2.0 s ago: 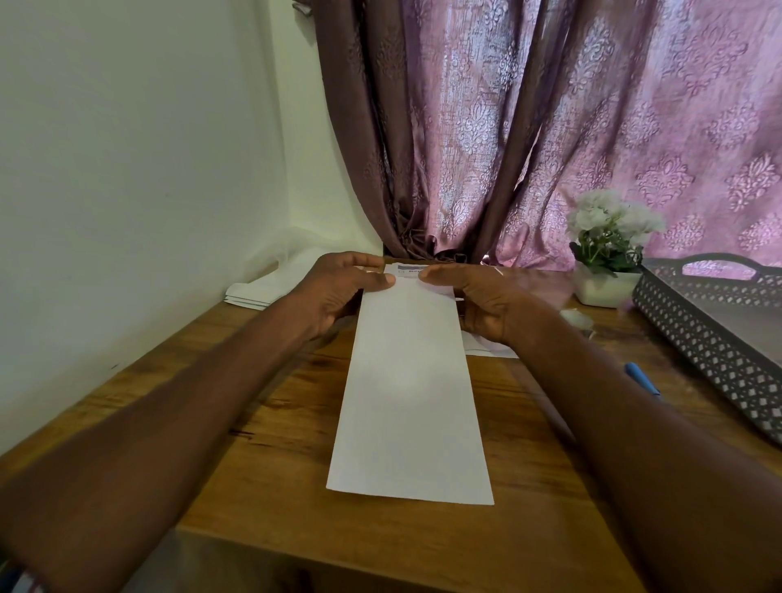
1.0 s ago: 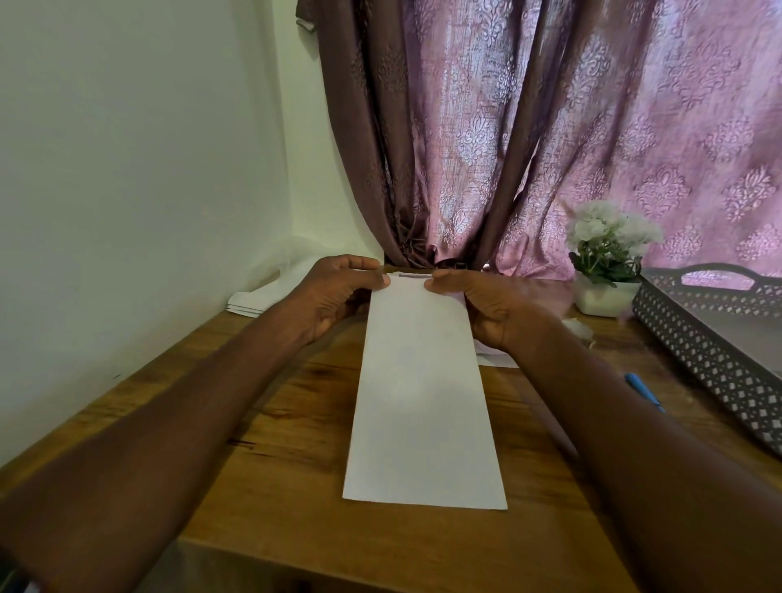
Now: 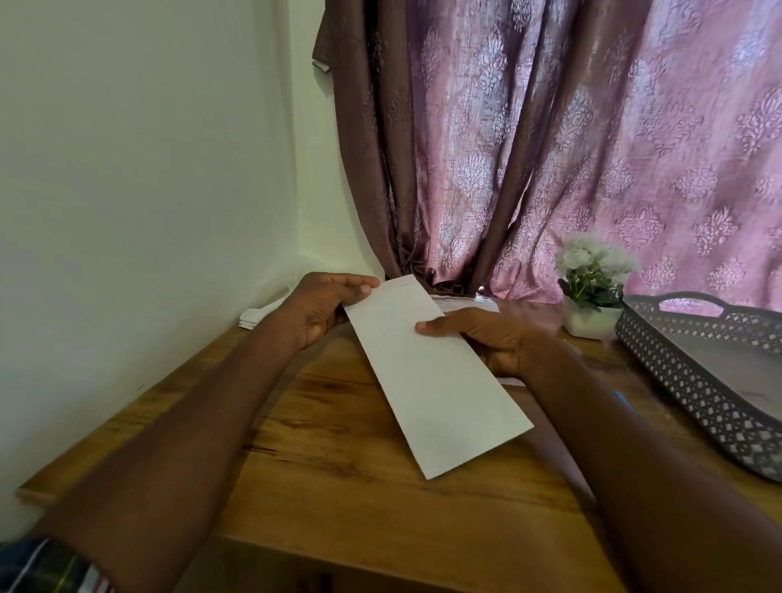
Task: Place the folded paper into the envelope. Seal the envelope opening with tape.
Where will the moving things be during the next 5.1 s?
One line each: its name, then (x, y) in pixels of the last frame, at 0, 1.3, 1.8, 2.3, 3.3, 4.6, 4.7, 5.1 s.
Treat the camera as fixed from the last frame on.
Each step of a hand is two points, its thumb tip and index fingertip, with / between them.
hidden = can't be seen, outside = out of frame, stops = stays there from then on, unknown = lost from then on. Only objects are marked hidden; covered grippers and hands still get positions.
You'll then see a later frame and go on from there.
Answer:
white envelope: (430, 369) (434, 442) (439, 441) (456, 441) (468, 444) stops
patterned tape roll: (565, 356) (565, 356) (565, 356) (565, 356) (562, 360) (508, 331) stops
left hand: (368, 294)/(373, 285) (392, 400)/(384, 364) (397, 428)/(381, 379) (398, 429)/(383, 381) (447, 280)/(446, 300) (481, 305)/(489, 305) stops
right hand: (421, 336)/(412, 339) (410, 405)/(407, 366) (458, 432)/(460, 388) (516, 428)/(518, 389) (555, 348)/(571, 344) (518, 315)/(505, 278) stops

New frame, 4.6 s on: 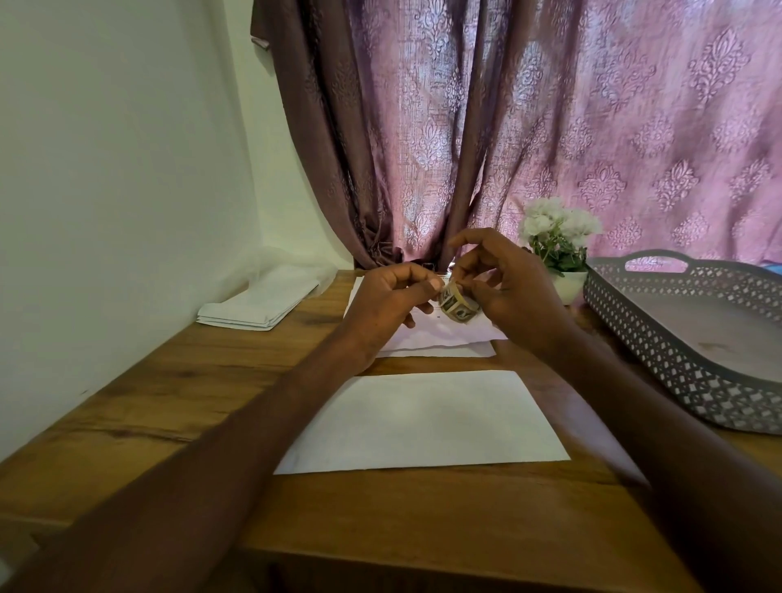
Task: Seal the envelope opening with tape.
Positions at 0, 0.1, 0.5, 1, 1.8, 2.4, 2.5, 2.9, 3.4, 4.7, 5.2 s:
patterned tape roll: (459, 302) (461, 301) (456, 302) (450, 299) (451, 298) (441, 315) (454, 314) (531, 327) (537, 330) stops
small patterned piece of tape: hidden hidden hidden hidden (435, 272) (428, 275) (430, 275) (461, 306) (469, 328) (505, 372) (502, 377)
left hand: (435, 277)/(443, 277) (437, 277)/(444, 277) (435, 276)/(441, 274) (427, 272)/(432, 272) (418, 262)/(424, 265) (413, 272)/(417, 273) (414, 274)/(417, 274) (451, 300)/(450, 295) (465, 326)/(464, 299) (483, 379)/(479, 370) (482, 378)/(479, 370)
right hand: (474, 284)/(456, 247) (475, 283)/(456, 247) (471, 284)/(454, 248) (464, 294)/(460, 262) (467, 299)/(462, 291) (455, 307)/(447, 295) (464, 304)/(455, 293) (541, 303)/(540, 310) (488, 284)/(485, 290) (516, 374)/(507, 357) (515, 379)/(505, 363)

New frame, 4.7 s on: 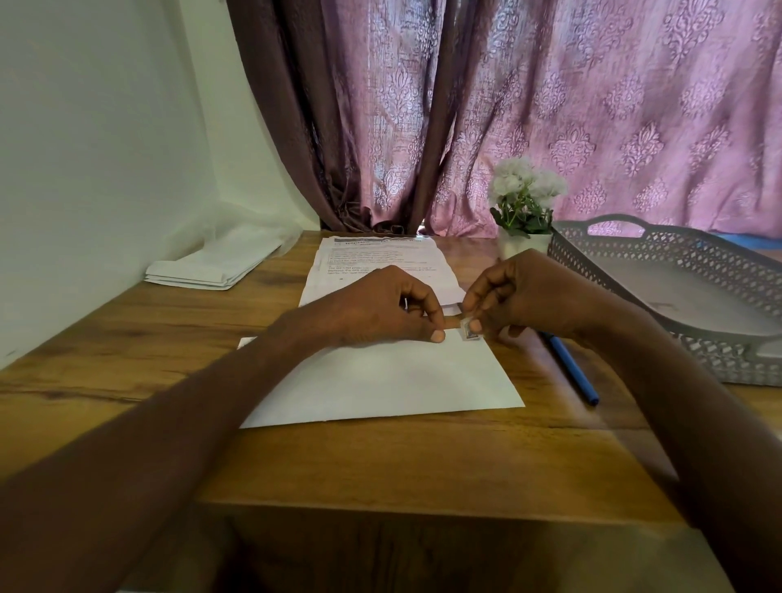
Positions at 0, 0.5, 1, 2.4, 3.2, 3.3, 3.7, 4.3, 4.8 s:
right hand: (479, 330)/(471, 314) (478, 335)/(469, 320) (474, 338)/(468, 322) (455, 319)/(462, 322) (470, 327)/(467, 322) (463, 335)/(463, 325) (467, 338)/(462, 326) (492, 337)/(467, 326) (484, 322)/(470, 322)

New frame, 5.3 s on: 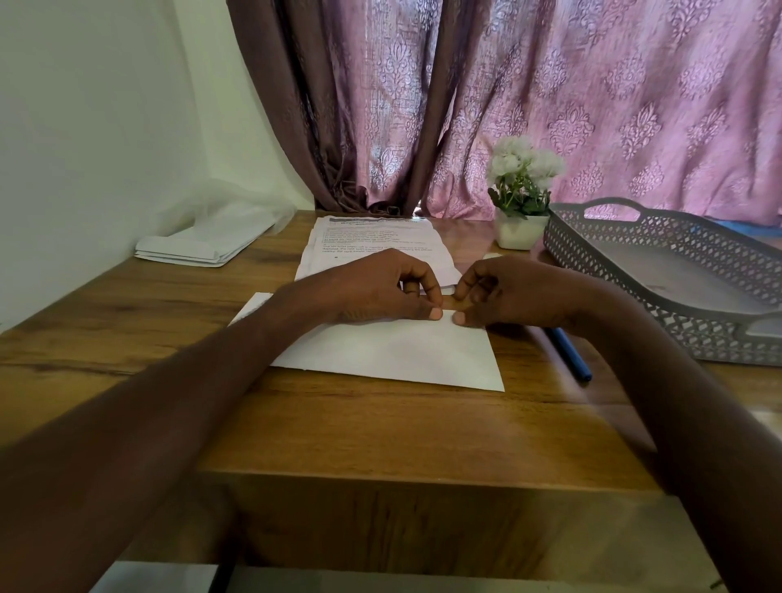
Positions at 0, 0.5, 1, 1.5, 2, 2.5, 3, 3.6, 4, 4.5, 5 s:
white envelope: (368, 341) (371, 339) (367, 338) (367, 332) (361, 328) (409, 238) (597, 57) (649, 238) (637, 273) (639, 288) (639, 277)
small patterned piece of tape: (470, 319) (469, 318) (478, 323) (474, 319) (471, 320) (568, 289) (738, 154) hidden hidden hidden hidden
left hand: (440, 311)/(439, 305) (439, 311)/(438, 306) (420, 249)/(420, 249) (267, 315)/(217, 330) (249, 300)/(232, 283) (258, 170)/(226, 142) outside (561, 161)/(574, 153) (575, 217)/(577, 215) (587, 223)/(578, 224) (572, 217)/(580, 209)
right hand: (461, 323)/(458, 303) (481, 327)/(464, 305) (498, 278)/(480, 276) (456, 337)/(503, 336) (468, 326)/(496, 328) (443, 185)/(425, 168) (669, 42)/(660, 29) (691, 243)/(680, 235) (673, 288)/(676, 284) (673, 300)/(679, 294) (667, 270)/(686, 268)

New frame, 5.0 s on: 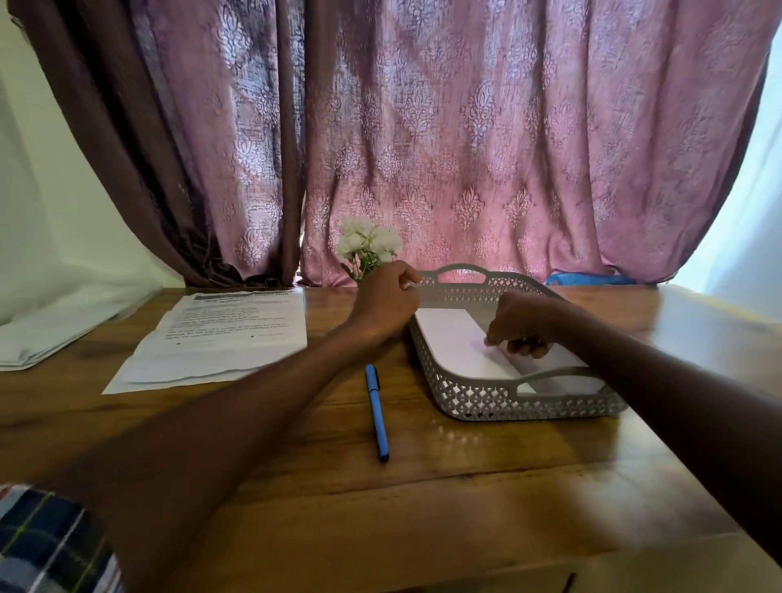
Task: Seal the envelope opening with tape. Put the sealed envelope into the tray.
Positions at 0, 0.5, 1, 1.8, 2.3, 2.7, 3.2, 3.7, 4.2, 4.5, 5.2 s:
printed instruction sheet: (222, 333) (222, 333) (223, 331) (227, 323) (177, 307) (179, 327) (207, 363) (204, 364) (209, 361) (196, 362) (200, 360)
left hand: (406, 290)/(413, 282) (219, 291)/(212, 302) (159, 314)/(151, 324) (175, 305)/(169, 307) (102, 283)/(133, 279) (94, 273)/(122, 278) (132, 294)/(148, 296) (133, 298)/(144, 299) (130, 310)/(142, 289) (123, 304)/(146, 304) (140, 303)/(140, 289)
right hand: (494, 331)/(507, 328) (289, 263)/(295, 258) (201, 336)/(231, 321) (198, 348)/(234, 326) (221, 300)/(251, 291) (252, 292)/(272, 286) (246, 291)/(253, 295) (243, 295)/(260, 296) (270, 309)/(266, 289) (281, 300)/(262, 295) (228, 321)/(245, 307)

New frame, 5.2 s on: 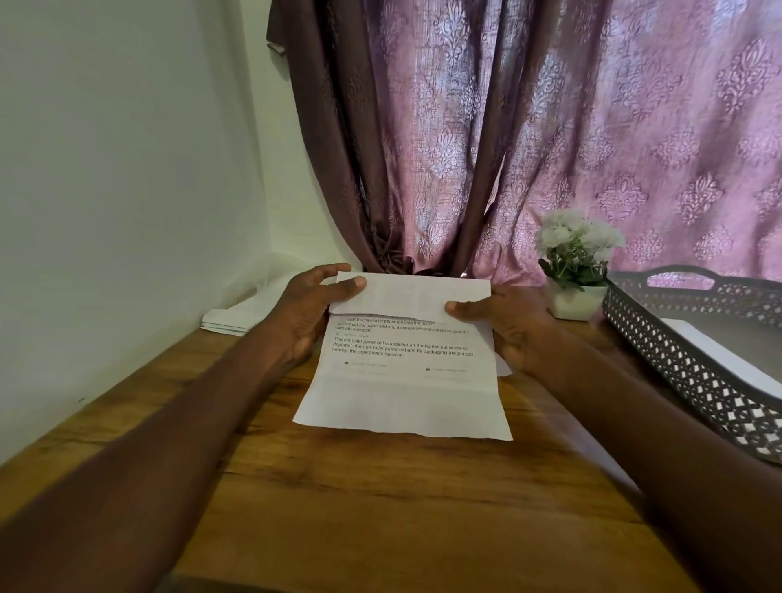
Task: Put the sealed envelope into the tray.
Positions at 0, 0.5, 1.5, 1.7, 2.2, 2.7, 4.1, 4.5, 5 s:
printed instruction sheet: (407, 346) (416, 339) (412, 329) (409, 324) (406, 324) (401, 326) (401, 311) (398, 291) (406, 289)
left hand: (364, 287)/(356, 275) (366, 297)/(365, 284) (362, 307)/(362, 290) (361, 304)/(359, 281) (346, 285)/(358, 285) (353, 290)/(357, 270) (336, 240)/(352, 253) (320, 237)/(338, 249) (355, 268)/(357, 267)
right hand: (443, 310)/(449, 298) (453, 301)/(460, 291) (466, 309)/(467, 293) (468, 312)/(468, 292) (481, 302)/(466, 291) (461, 311)/(457, 294) (476, 250)/(473, 265) (469, 244)/(459, 267) (459, 293)/(462, 278)

